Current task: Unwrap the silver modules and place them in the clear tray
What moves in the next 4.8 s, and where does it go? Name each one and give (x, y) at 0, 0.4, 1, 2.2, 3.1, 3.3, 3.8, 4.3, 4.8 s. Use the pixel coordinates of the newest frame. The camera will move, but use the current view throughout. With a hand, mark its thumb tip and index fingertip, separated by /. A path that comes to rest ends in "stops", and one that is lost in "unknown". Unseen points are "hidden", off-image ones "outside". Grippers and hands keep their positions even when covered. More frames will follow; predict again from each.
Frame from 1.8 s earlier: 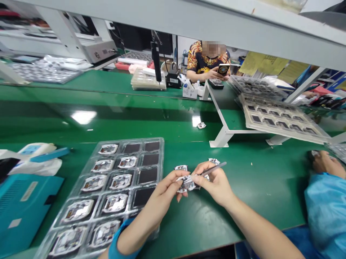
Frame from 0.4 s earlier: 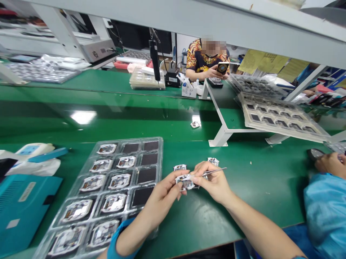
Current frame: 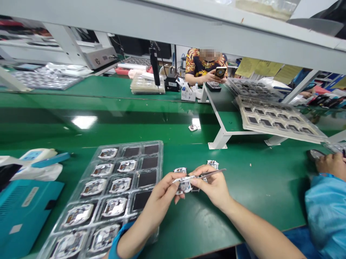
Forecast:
metal tweezers: (209, 173) (208, 173) (213, 190) (210, 183) (213, 170) (220, 168) (221, 172) (227, 168) (211, 186)
silver module: (185, 185) (183, 186) (181, 190) (182, 189) (180, 188) (165, 179) (146, 163) (131, 151) (131, 151)
silver module: (193, 128) (193, 128) (193, 128) (193, 128) (193, 128) (193, 128) (193, 128) (192, 125) (201, 186)
left hand: (183, 179)/(186, 178) (182, 177)/(186, 180) (183, 178)/(184, 183) (185, 178)/(185, 182) (191, 197)/(185, 178) (172, 179)/(172, 170) (152, 137)/(145, 133) (187, 133)/(183, 130) (192, 182)/(191, 170)
right hand: (190, 180)/(194, 177) (191, 180)/(194, 177) (191, 190)/(192, 194) (190, 187)/(192, 189) (199, 175)/(202, 172) (204, 171)/(207, 168) (204, 176)/(206, 174) (210, 168)/(212, 169) (192, 185)/(194, 187)

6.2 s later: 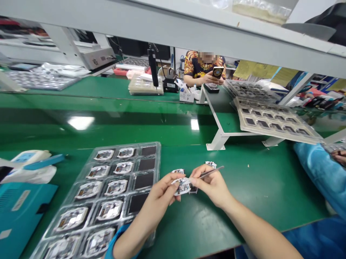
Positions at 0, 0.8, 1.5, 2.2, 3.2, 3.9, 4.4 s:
metal tweezers: (209, 172) (208, 171) (211, 170) (211, 172) (214, 177) (208, 175) (207, 174)
left hand: (182, 181)/(184, 178) (185, 187)/(185, 180) (188, 190)/(186, 179) (186, 189)/(185, 178) (181, 177)/(185, 175) (182, 179)/(186, 177) (185, 183)/(188, 178)

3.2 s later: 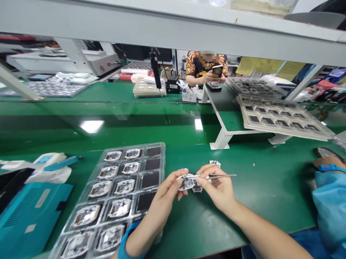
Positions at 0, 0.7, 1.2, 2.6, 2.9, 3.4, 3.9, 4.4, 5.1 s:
metal tweezers: (218, 176) (212, 174) (211, 173) (212, 172) (211, 172) (212, 173) (213, 170) (211, 172) (217, 193)
silver module: (187, 182) (187, 183) (188, 184) (189, 184) (189, 184) (189, 185) (186, 183) (187, 186) (184, 189)
left hand: (185, 176)/(189, 174) (186, 178)/(190, 176) (189, 182)/(193, 177) (189, 185)/(193, 178) (190, 186)/(192, 178) (189, 186)/(192, 177) (185, 178)/(189, 174) (188, 177)/(191, 180) (186, 177)/(188, 182)
right hand: (197, 179)/(200, 180) (194, 179)/(197, 179) (194, 177)/(197, 178) (194, 178)/(198, 177) (194, 178)/(199, 177) (193, 182)/(199, 179) (196, 177)/(198, 173) (193, 179)/(196, 176) (193, 191)/(193, 195)

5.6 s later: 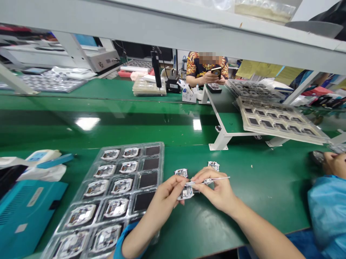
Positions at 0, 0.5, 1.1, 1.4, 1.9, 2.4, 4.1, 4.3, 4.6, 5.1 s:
metal tweezers: (213, 180) (213, 179) (213, 180) (213, 182) (212, 184) (218, 189) hidden hidden (217, 171) (214, 177)
silver module: (186, 191) (185, 190) (185, 190) (186, 187) (185, 188) (169, 165) (152, 150) stops
silver module: (218, 128) (218, 128) (218, 128) (218, 128) (218, 128) (218, 128) (191, 163) (190, 176) (190, 182) (186, 184)
left hand: (189, 180)/(189, 186) (190, 180)/(187, 187) (189, 179)/(187, 187) (188, 180)/(188, 182) (187, 181)/(188, 181) (175, 169)/(171, 162) (198, 174)/(190, 153) (194, 183)/(187, 166) (193, 192)/(184, 181) (193, 192)/(185, 184)
right hand: (191, 185)/(195, 187) (194, 184)/(197, 185) (193, 185)/(197, 186) (193, 184)/(195, 186) (192, 186)/(194, 188) (200, 187)/(201, 189) unknown

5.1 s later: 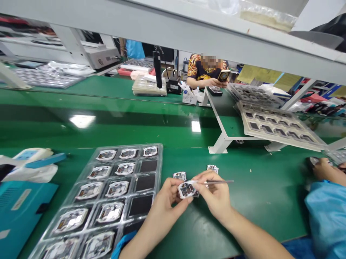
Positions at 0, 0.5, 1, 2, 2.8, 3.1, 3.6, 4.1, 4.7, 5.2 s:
metal tweezers: (215, 182) (215, 181) (208, 201) (214, 179) (213, 175) (213, 175) (214, 176) (214, 178) (213, 180) (213, 181)
left hand: (192, 197)/(184, 188) (192, 197)/(184, 188) (193, 198)/(182, 189) (186, 184)/(188, 181) (190, 190)/(189, 177) (192, 192)/(190, 179) (190, 192)/(190, 179) (191, 192)/(189, 179) stops
right hand: (194, 184)/(197, 185) (195, 181)/(197, 182) (189, 198)/(188, 201) (195, 183)/(198, 184) (195, 182)/(199, 180) (196, 182)/(199, 182) (196, 182)/(200, 182) (195, 184)/(199, 185) stops

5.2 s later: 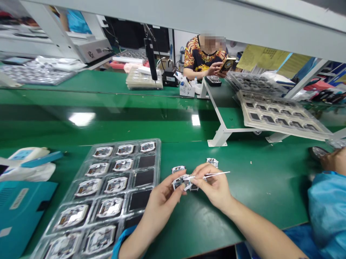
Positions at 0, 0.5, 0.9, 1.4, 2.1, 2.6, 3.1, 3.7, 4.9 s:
left hand: (187, 184)/(186, 172) (188, 185)/(186, 172) (187, 183)/(186, 172) (184, 180)/(184, 175) (182, 178)/(187, 177) (183, 179)/(188, 176) (183, 181)/(187, 176) (183, 185)/(188, 177) (184, 185)/(188, 175)
right hand: (192, 180)/(196, 181) (192, 179)/(196, 181) (192, 180)/(195, 183) (190, 182)/(195, 184) (187, 184)/(191, 185) (189, 182)/(193, 183) (188, 186)/(191, 187) (190, 180)/(194, 179) (191, 184)/(195, 185)

